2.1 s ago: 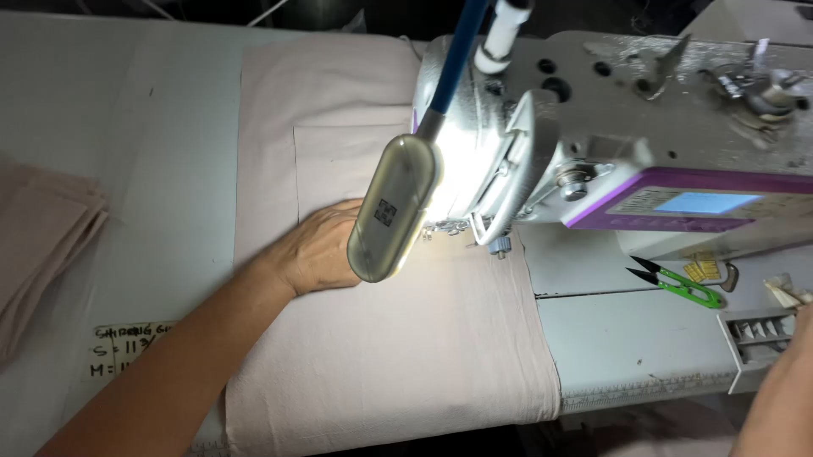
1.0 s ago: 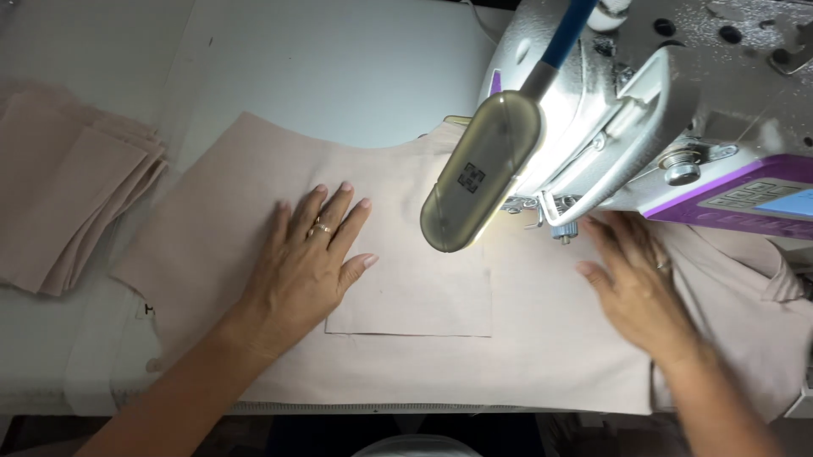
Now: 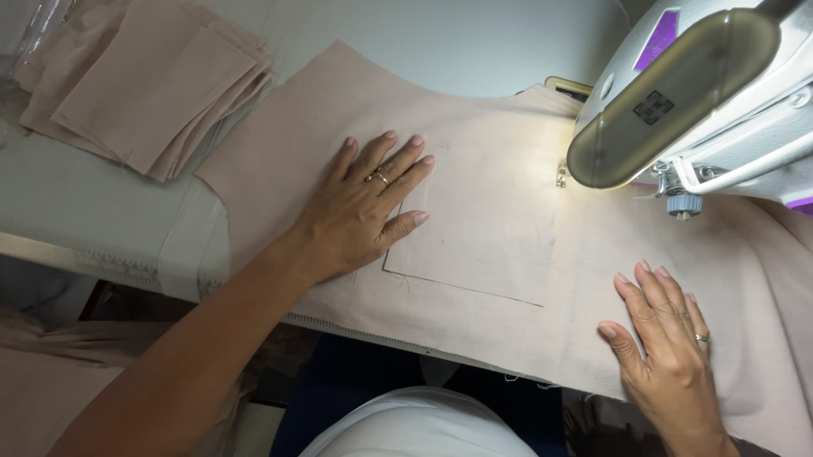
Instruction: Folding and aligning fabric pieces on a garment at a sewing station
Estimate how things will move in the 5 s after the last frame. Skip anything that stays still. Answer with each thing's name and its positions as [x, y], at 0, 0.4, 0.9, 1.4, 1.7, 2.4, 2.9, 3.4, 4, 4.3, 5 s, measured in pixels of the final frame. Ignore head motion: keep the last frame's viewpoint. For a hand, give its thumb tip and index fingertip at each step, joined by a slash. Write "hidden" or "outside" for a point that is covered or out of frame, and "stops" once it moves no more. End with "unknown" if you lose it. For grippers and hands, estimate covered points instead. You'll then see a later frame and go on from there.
left hand: [421, 216]/[430, 158] [416, 255]/[433, 214] [411, 281]/[418, 244] [390, 272]/[392, 251] [395, 262]/[391, 248] [374, 226]/[388, 243] [404, 263]/[386, 253] [389, 226]/[405, 246] [381, 247]/[389, 235] [383, 238]/[386, 251] [369, 244]/[392, 245]
right hand: [607, 325]/[620, 283] [569, 323]/[573, 294] [533, 298]/[542, 263] [542, 306]/[542, 279] [538, 294]/[540, 283] [554, 282]/[554, 273] [543, 304]/[543, 286] [551, 285]/[554, 279] [543, 300]/[542, 284] [541, 287]/[542, 285] [548, 294]/[546, 284]

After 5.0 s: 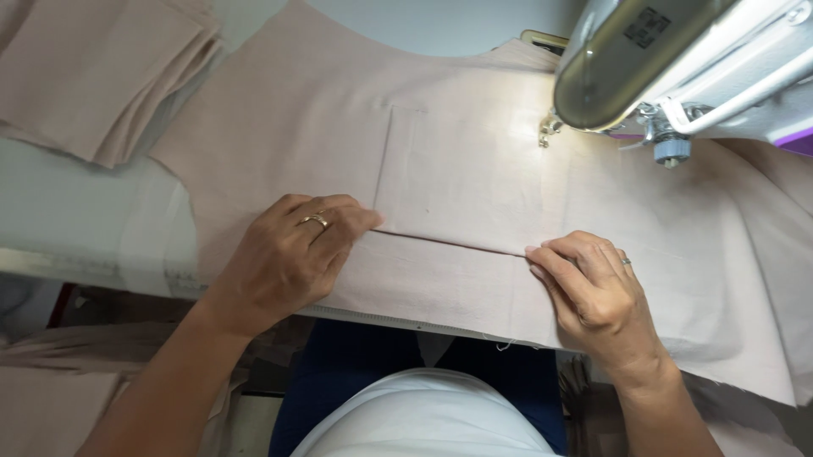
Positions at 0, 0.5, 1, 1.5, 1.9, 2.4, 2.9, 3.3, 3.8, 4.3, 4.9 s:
pale pink garment panel: [470, 206] [472, 209] [484, 201] [486, 197] [488, 200] [505, 199] [509, 197] [506, 198] [503, 195] [504, 197] [496, 196]
left hand: [349, 223]/[373, 222] [347, 230]/[370, 237] [508, 250]/[512, 252] [517, 251]/[511, 250] [521, 249]/[511, 248] [535, 233]/[521, 252] [533, 242]/[533, 229] [529, 243]/[534, 230] [540, 245]/[540, 237] [534, 239]/[535, 248] [527, 242]/[527, 251]
right hand: [538, 261]/[535, 251] [535, 265]/[531, 251] [535, 255]/[534, 251] [535, 253]/[533, 251] [538, 252]/[536, 251] [547, 252]/[548, 249] [535, 246]/[531, 242] [537, 254]/[528, 237] [537, 272]/[521, 238] [573, 273]/[555, 253] [576, 271]/[570, 251]

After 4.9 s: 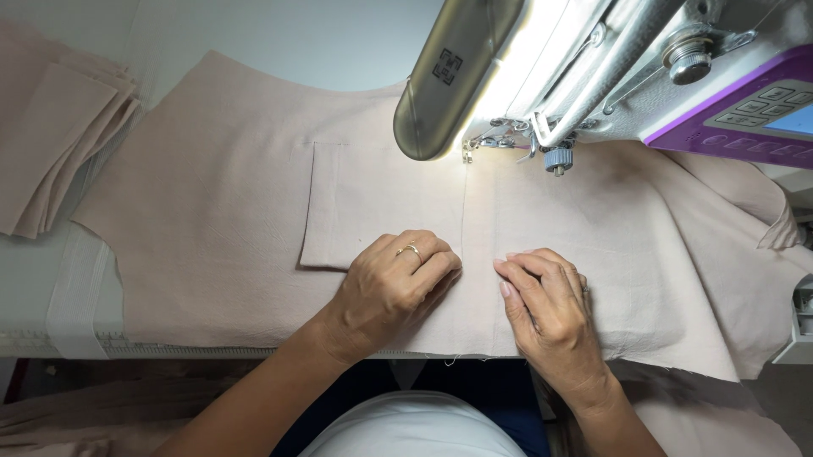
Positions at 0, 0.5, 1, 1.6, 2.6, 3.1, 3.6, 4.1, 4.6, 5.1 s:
pale pink garment panel: [419, 218] [417, 221] [418, 220] [408, 221] stops
left hand: [451, 260]/[452, 269] [436, 253]/[445, 270] [441, 268]/[453, 268] [439, 267]/[447, 267] [432, 263]/[441, 266] [436, 272]/[444, 268] [432, 272]/[445, 264] [316, 223]/[289, 200] [312, 208]/[313, 196] [432, 226]/[433, 231]
right hand: [507, 281]/[498, 262] [477, 327]/[474, 302] [483, 327]/[478, 304] [505, 222]/[460, 190] [485, 253]/[467, 248] [488, 233]/[468, 231] [479, 273]/[456, 256] [480, 276]/[455, 257] [477, 271]/[453, 255] [470, 277]/[452, 257]

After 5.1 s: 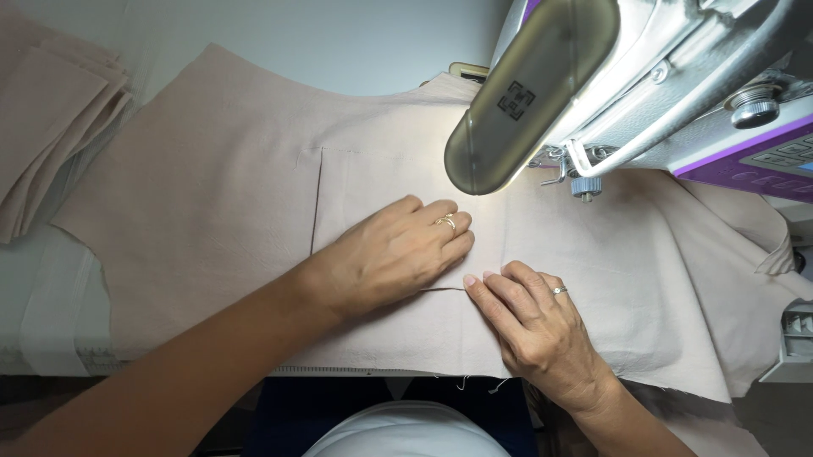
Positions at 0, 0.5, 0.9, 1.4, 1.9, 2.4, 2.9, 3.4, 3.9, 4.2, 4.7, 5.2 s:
pale pink pocket piece: [391, 216] [392, 215] [391, 217] [397, 220] [400, 219] [397, 219] [399, 218] [402, 227] stops
left hand: [450, 246]/[450, 251] [455, 249]/[468, 233] [456, 295]/[466, 276] [451, 285]/[464, 284] [467, 273]/[471, 265] [458, 243]/[463, 241] [468, 273]/[484, 249] [451, 295]/[468, 293] [446, 281]/[441, 295] [451, 287]/[455, 288] [450, 298]/[477, 288] [454, 302]/[482, 292]
right hand: [488, 299]/[470, 278] [488, 300]/[471, 278] [473, 306]/[470, 278] [489, 315]/[483, 284] [480, 314]/[480, 284] [481, 315]/[479, 286] [481, 316]/[480, 286] [491, 320]/[485, 293] [492, 316]/[481, 295] [490, 317]/[482, 294] [480, 327]/[485, 293] [484, 328]/[491, 297]

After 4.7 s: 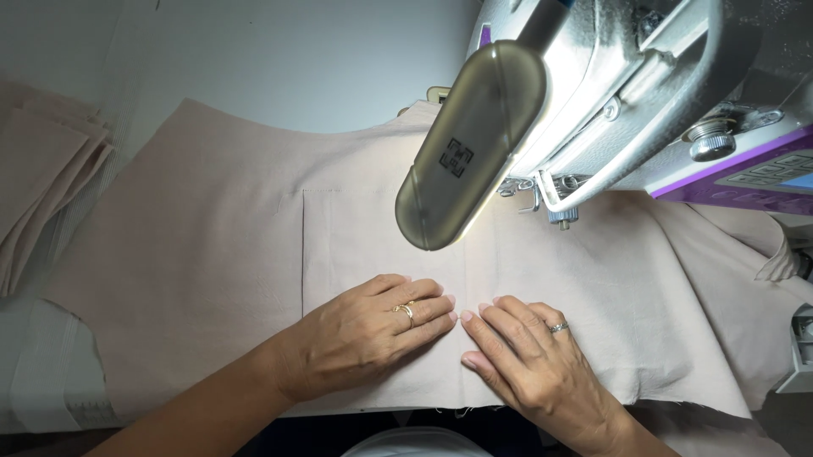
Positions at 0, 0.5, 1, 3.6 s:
pale pink garment panel: [406, 269] [391, 273] [380, 265] [362, 174]
pale pink pocket piece: [381, 256] [383, 259] [384, 261] [387, 159]
left hand: [427, 327]/[455, 315] [433, 331]/[461, 319] [427, 332]/[457, 323] [412, 198]/[441, 204]
right hand: [463, 354]/[466, 319] [469, 354]/[474, 321] [473, 350]/[477, 332] [518, 381]/[499, 364]

